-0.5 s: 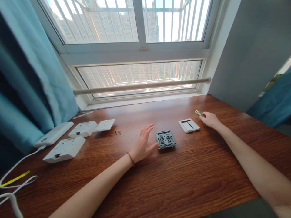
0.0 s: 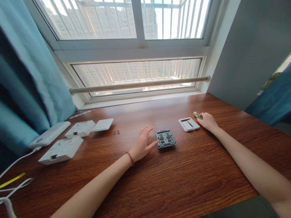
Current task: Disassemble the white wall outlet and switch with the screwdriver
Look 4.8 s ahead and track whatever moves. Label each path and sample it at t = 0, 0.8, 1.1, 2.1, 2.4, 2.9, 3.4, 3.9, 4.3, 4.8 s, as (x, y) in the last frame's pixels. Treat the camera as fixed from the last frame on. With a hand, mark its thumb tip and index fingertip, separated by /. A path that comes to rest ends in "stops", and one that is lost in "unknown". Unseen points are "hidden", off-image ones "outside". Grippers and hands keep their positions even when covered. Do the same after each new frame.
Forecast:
white switch rocker: (187, 125) (187, 125) (186, 125) (170, 131) (162, 137) (161, 137) (163, 139) (163, 140) (162, 141) (162, 143)
left hand: (156, 142)/(155, 129) (158, 144)/(157, 131) (159, 146)/(157, 131) (155, 138)/(154, 130) (158, 133)/(158, 135) (165, 138)/(162, 138) (166, 141)/(160, 137) (166, 141)/(161, 136) (165, 139)/(161, 136) (164, 137)/(161, 137)
right hand: (198, 118)/(199, 116) (189, 126)/(186, 116) (189, 132)/(184, 120) (170, 140)/(171, 120) (162, 147)/(162, 127) (163, 143)/(165, 126) (166, 144)/(170, 125) (166, 145)/(170, 126) stops

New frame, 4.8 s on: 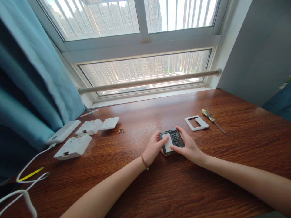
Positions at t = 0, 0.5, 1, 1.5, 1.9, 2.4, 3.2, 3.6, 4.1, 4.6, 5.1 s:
left hand: (169, 137)/(166, 137) (169, 137)/(167, 137) (169, 137)/(167, 137) (168, 136)/(165, 139) (168, 136)/(166, 139) (167, 135)/(166, 137) (169, 137)/(166, 138) (169, 137)/(166, 138) (172, 142)/(167, 133) stops
right hand: (171, 146)/(175, 127) (171, 147)/(175, 128) (172, 146)/(175, 127) (172, 148)/(174, 128) (172, 146)/(174, 129) (171, 147)/(174, 128) (172, 148)/(174, 127) (171, 149)/(174, 128) (171, 147)/(174, 127) (183, 125)/(183, 121) (197, 119)/(198, 116)

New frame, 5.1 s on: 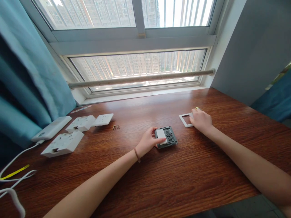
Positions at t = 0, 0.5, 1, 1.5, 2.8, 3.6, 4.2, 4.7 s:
white switch rocker: (192, 118) (171, 131) (171, 135) (169, 137) (164, 134) (166, 138) stops
left hand: (166, 139)/(161, 131) (167, 140)/(160, 131) (167, 139)/(160, 130) (169, 139)/(162, 127) (164, 134)/(156, 126) (166, 137)/(160, 131) (158, 129)/(160, 131) (157, 128)/(158, 132)
right hand: (190, 116)/(192, 113) (168, 133)/(169, 126) (169, 130)/(170, 123) (168, 132)/(169, 132) (166, 137)/(166, 130) (168, 131)/(167, 129) (169, 131)/(165, 130) (171, 128)/(169, 128)

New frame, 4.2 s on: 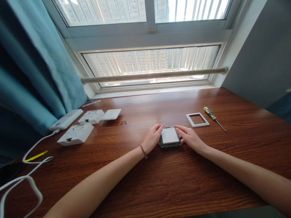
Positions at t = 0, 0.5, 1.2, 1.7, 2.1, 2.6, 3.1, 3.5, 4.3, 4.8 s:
white square switch frame: (197, 120) (197, 120) (191, 121) (182, 124) (174, 127) (171, 129) (170, 131) (170, 134) stops
left hand: (165, 126)/(166, 129) (164, 126)/(164, 129) (167, 130)/(162, 119) (172, 133)/(168, 121) (163, 124)/(163, 121) (161, 124)/(163, 120) (164, 145)/(162, 123) (165, 148)/(164, 127) (164, 150)/(164, 126) (165, 151)/(164, 126)
right hand: (176, 130)/(171, 128) (178, 127)/(176, 126) (188, 122)/(186, 117) (180, 144)/(176, 138) (181, 133)/(182, 115) (179, 139)/(176, 118) (179, 141)/(176, 119) (179, 143)/(174, 121) (179, 146)/(173, 122) (180, 147)/(173, 122)

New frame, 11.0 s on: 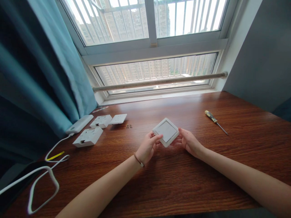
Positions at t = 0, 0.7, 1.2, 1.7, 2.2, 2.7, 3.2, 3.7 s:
yellow-green handled screwdriver: (215, 121) (215, 121) (215, 121) (215, 121) (215, 121) (214, 120) (190, 121) (171, 142)
grey switch mechanism base: (166, 132) (109, 136) stops
white switch rocker: (163, 133) (106, 135) stops
white switch rocker: (169, 128) (113, 134) stops
white square switch frame: (166, 132) (109, 135) stops
left hand: (163, 134)/(164, 129) (107, 139)/(107, 137) (110, 136)/(108, 134) (110, 137)/(108, 136) unknown
right hand: (178, 129)/(175, 134) (177, 131)/(175, 137) (177, 131)/(174, 138) (177, 132)/(174, 138) (176, 131)/(175, 136) (205, 118)/(208, 115) (188, 125)/(183, 121) (172, 148)/(167, 146)

